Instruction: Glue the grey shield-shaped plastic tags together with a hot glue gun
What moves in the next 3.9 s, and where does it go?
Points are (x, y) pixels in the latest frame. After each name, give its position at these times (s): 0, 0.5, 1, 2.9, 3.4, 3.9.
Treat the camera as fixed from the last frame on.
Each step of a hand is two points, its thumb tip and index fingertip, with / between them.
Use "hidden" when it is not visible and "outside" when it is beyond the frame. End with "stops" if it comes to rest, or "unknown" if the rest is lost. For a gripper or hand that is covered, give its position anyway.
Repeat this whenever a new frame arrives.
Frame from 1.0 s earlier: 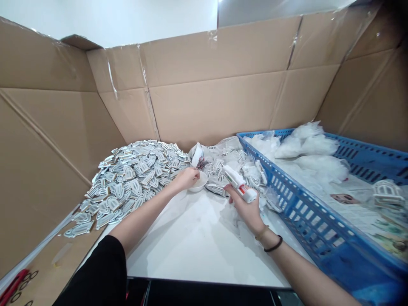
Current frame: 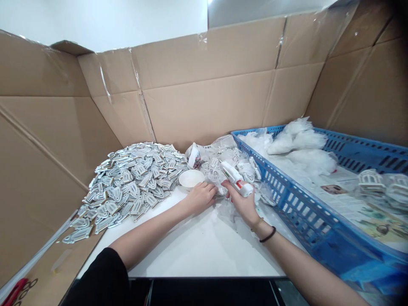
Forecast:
grey shield-shaped plastic tag: hidden (202, 211) (202, 217) (218, 208) (208, 207) (202, 207)
left hand: (216, 201)/(218, 193) (204, 201)/(202, 205) (202, 220)/(204, 217) (238, 176)/(245, 176) (207, 216)/(209, 211) (200, 214)/(201, 203)

